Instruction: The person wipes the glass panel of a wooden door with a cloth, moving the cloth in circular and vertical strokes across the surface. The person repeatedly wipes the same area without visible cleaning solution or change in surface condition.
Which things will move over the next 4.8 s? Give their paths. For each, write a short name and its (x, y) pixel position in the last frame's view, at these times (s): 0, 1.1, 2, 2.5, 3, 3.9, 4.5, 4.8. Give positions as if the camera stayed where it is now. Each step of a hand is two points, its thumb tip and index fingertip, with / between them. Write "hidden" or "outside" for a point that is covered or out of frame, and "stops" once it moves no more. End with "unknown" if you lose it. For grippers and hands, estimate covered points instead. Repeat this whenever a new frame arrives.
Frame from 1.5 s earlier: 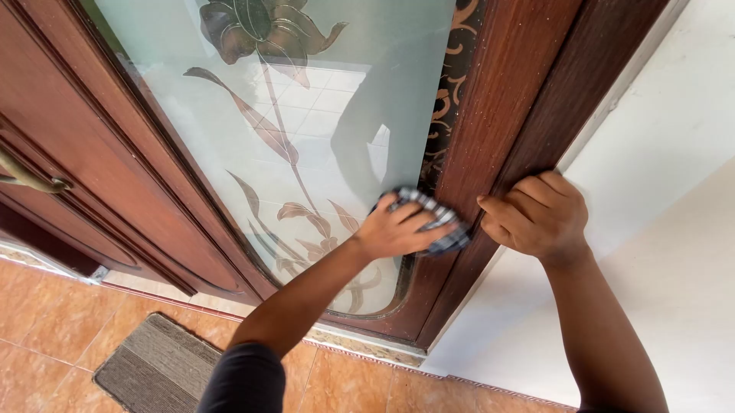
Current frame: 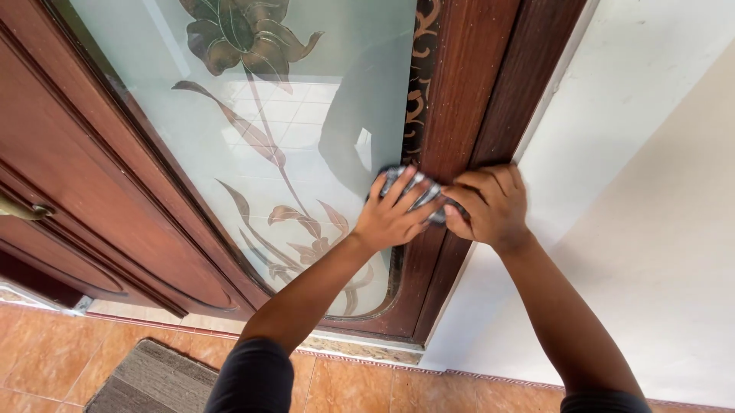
dark blue plaid cloth: (418, 196) (395, 198) (267, 166) (394, 181) (356, 139) (380, 127) (377, 154) (340, 204)
left hand: (431, 222)/(447, 198) (406, 210)/(424, 194) (280, 173)/(254, 163) (407, 205)/(406, 175) (332, 182)/(288, 153) (326, 233)/(283, 173) (322, 235)/(280, 173) (325, 232)/(293, 184)
right hand: (447, 207)/(445, 190) (440, 206)/(436, 205) (411, 195)/(411, 203) (418, 216)/(416, 196) (321, 163)/(312, 120) (343, 121)/(333, 101) (352, 181)/(338, 147) (333, 219)/(312, 198)

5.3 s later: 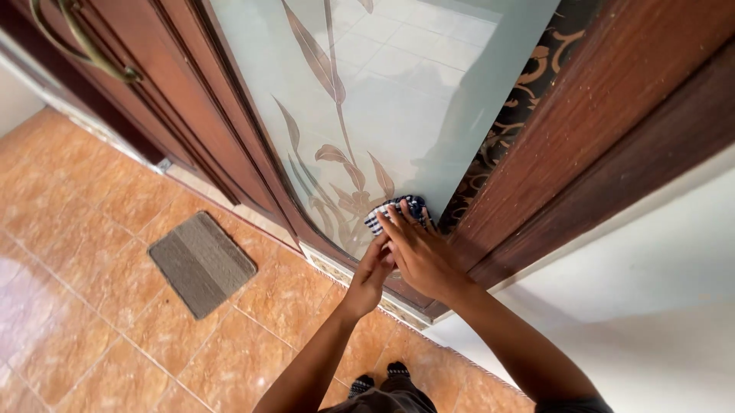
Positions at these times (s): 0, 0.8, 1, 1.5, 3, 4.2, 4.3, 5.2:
dark blue plaid cloth: (397, 216) (364, 104) (390, 199) (422, 139) (404, 115) (397, 87) (392, 181) (461, 103)
left hand: (387, 256)/(392, 227) (418, 142)/(394, 119) (409, 201)/(399, 208) (464, 166)/(445, 164) (314, 154)/(298, 108) (371, 193)/(342, 104) (368, 188)/(348, 104) (367, 188)/(344, 102)
right hand: (387, 246)/(375, 215) (442, 242)/(426, 238) (460, 241)/(444, 240) (474, 252)/(455, 255) (362, 105)/(356, 57) (366, 111)/(361, 69) (393, 196)/(372, 171) (450, 128)/(415, 81)

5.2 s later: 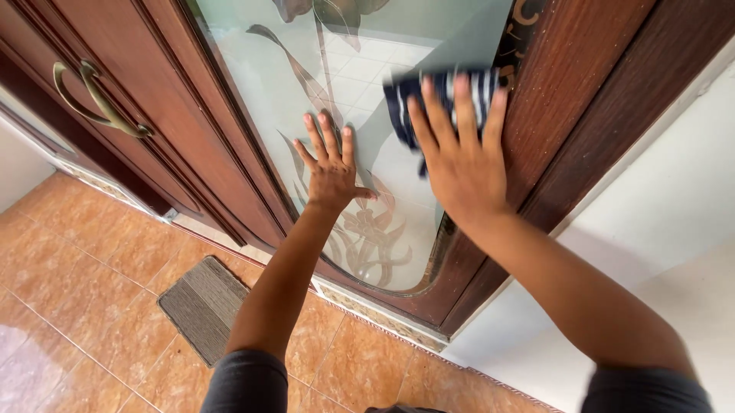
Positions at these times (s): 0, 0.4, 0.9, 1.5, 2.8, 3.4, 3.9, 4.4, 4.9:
dark blue plaid cloth: (443, 110) (403, 177) (379, 174) (378, 174) outside outside outside outside outside
left hand: (372, 200)/(348, 124) (368, 202)/(348, 125) (366, 200)/(347, 125) (366, 202)/(347, 126) outside outside outside outside outside/(290, 401)
right hand: (437, 130)/(406, 96) (409, 206)/(386, 176) (389, 196)/(364, 174) (387, 194)/(361, 173) outside outside outside outside outside

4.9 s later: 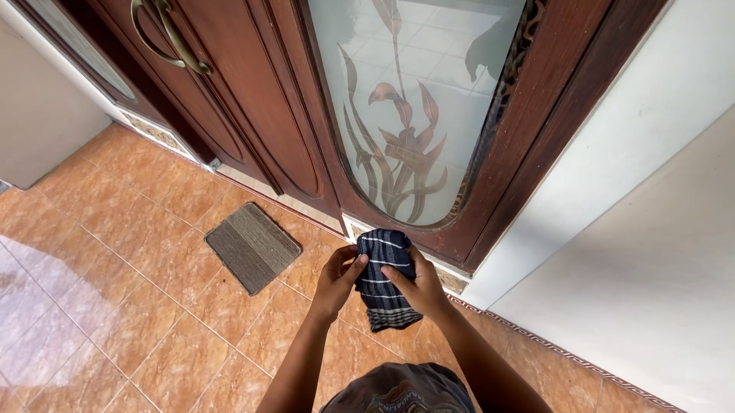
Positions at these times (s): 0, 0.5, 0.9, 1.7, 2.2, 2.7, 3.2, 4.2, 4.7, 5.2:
dark blue plaid cloth: (386, 279) (435, 306) (540, 299) (512, 214) outside (362, 26) (409, 92) outside (375, 40) (411, 85)
left hand: (365, 256)/(360, 249) (430, 292)/(426, 273) (532, 265)/(519, 257) (513, 224)/(499, 199) outside (373, 30)/(345, 24) (426, 102)/(418, 88) outside (376, 47)/(369, 31) (430, 95)/(428, 85)
right hand: (379, 269)/(387, 259) (439, 296)/(437, 286) (566, 315)/(562, 317) (521, 213)/(516, 193) (472, 90)/(469, 57) (470, 84)/(465, 77) (467, 89)/(460, 85) (458, 93)/(452, 91) (464, 89)/(459, 87) (455, 105)/(451, 102)

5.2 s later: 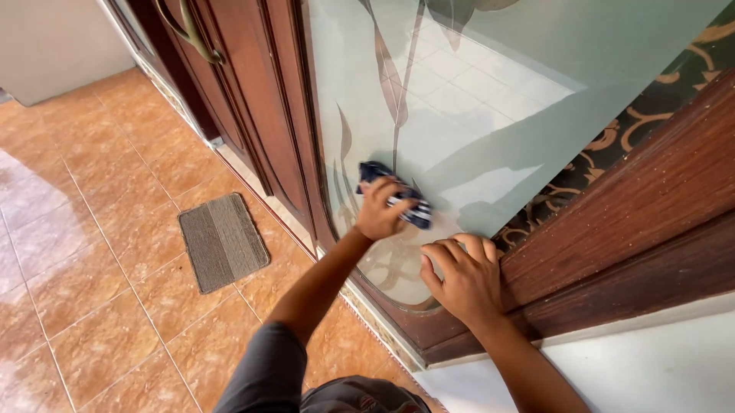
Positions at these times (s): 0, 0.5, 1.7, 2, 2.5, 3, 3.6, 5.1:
dark blue plaid cloth: (395, 195) (431, 126) (360, 249) (407, 362) outside outside (616, 342) (402, 89)
left hand: (413, 216)/(416, 202) (455, 149)/(448, 123) (369, 230)/(366, 218) (425, 400)/(405, 321) outside outside outside/(363, 381) (409, 233)/(358, 154)
right hand: (426, 257)/(423, 251) (422, 253)/(425, 250) (406, 288)/(402, 267) (410, 372)/(429, 323) outside outside (608, 335)/(687, 347) (361, 118)/(349, 62)

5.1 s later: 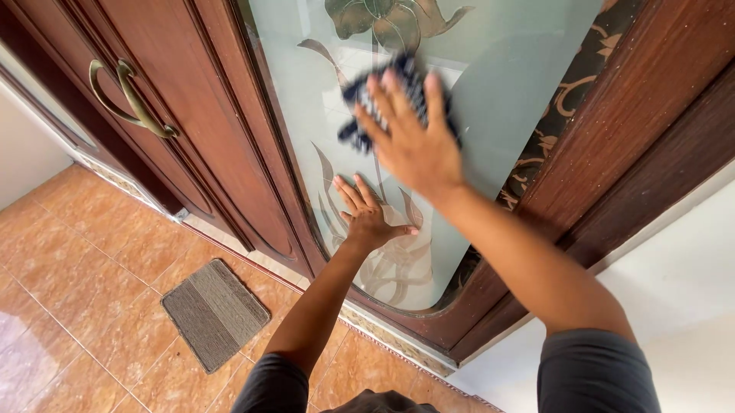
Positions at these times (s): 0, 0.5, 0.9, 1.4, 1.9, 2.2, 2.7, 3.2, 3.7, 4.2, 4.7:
dark blue plaid cloth: (396, 108) (433, 86) (429, 254) (492, 379) outside outside outside (504, 393) (416, 291) (389, 295) (489, 344)
left hand: (422, 233)/(353, 177) (416, 232)/(354, 179) (376, 316)/(376, 279) (462, 407)/(453, 362) outside outside outside (477, 379)/(447, 360) (397, 275)/(391, 262) (373, 268)/(348, 246) (474, 336)/(462, 309)
right hand: (364, 142)/(348, 97) (385, 105)/(398, 73) (424, 277)/(404, 255) (526, 369)/(488, 356) outside outside outside (535, 363)/(524, 363) (443, 280)/(446, 263) (407, 307)/(409, 304) (505, 349)/(509, 334)

